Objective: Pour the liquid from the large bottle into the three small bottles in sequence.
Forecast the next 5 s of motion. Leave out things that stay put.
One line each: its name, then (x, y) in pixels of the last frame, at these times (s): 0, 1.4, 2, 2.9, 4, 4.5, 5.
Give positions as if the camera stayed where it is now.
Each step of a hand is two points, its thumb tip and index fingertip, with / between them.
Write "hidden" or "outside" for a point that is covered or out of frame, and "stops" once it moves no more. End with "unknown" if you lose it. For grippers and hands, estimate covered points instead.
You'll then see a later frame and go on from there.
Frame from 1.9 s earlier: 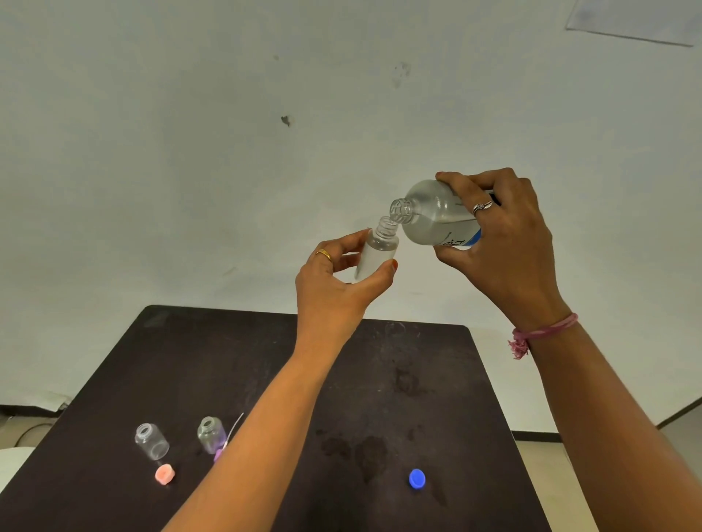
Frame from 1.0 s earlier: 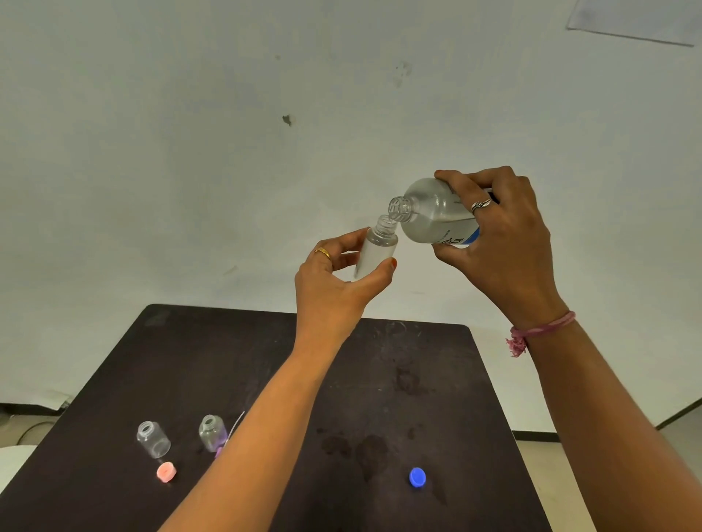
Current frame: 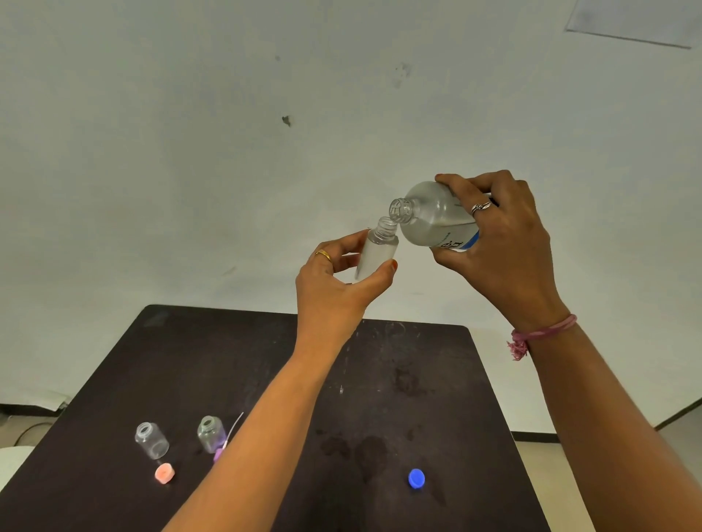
large clear bottle with blue and white label: (444, 217) (444, 214) (445, 214) (435, 228) (406, 280) (380, 316) (355, 362)
small plain clear bottle: (377, 251) (379, 251) (380, 251) (379, 253) (343, 276) (304, 330) (283, 393)
left hand: (395, 258)/(370, 228) (396, 257)/(370, 228) (397, 258)/(371, 229) (396, 258)/(370, 230) (357, 282)/(335, 255) (315, 337)/(299, 309) (292, 403)/(287, 378)
right hand: (435, 244)/(447, 177) (436, 240)/(447, 174) (438, 240)/(448, 174) (418, 256)/(442, 192) (383, 290)/(410, 242) (358, 326)/(386, 284) (333, 371)/(364, 332)

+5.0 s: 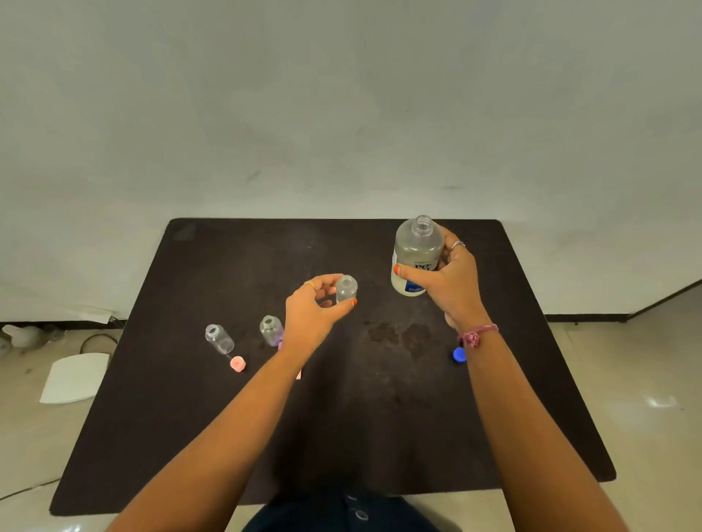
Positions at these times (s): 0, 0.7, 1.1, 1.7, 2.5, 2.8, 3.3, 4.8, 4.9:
large clear bottle with blue and white label: (416, 258) (399, 285) (395, 283) (385, 282) (381, 283) (385, 280) (402, 254) (498, 62) (498, 56)
small plain clear bottle: (346, 292) (337, 330) (337, 335) stops
small clear bottle with purple flower print: (272, 330) (272, 330) (272, 330) (271, 330) (269, 330) (266, 317) (305, 253) (414, 91) (417, 89)
left hand: (354, 300)/(346, 278) (342, 340)/(336, 322) (342, 344)/(336, 327) (297, 333)/(287, 299) (278, 340)/(263, 317) (277, 325)/(262, 304) (319, 261)/(304, 233) (435, 105)/(403, 60) (439, 105)/(405, 58)
right hand: (396, 268)/(421, 228) (379, 296)/(404, 260) (376, 295)/(399, 260) (366, 294)/(390, 261) (362, 292)/(386, 259) (365, 289)/(392, 254) (380, 262)/(407, 222) (464, 107)/(513, 3) (466, 103)/outside

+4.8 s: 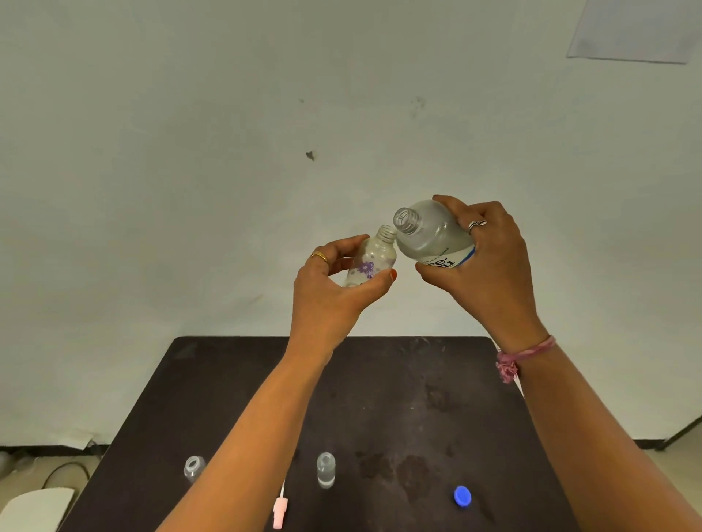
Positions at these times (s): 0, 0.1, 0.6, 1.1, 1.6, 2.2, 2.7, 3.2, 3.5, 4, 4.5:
large clear bottle with blue and white label: (437, 235) (436, 231) (435, 224) (435, 220) (433, 216) (431, 212) stops
left hand: (390, 267)/(365, 236) (393, 267)/(367, 235) (393, 265)/(366, 232) (390, 263)/(362, 231) (389, 259)/(361, 228) stops
right hand: (417, 263)/(441, 201) (418, 261)/(440, 197) (422, 251)/(442, 187) (426, 246)/(440, 181) (425, 241)/(438, 178) (425, 238)/(435, 173) stops

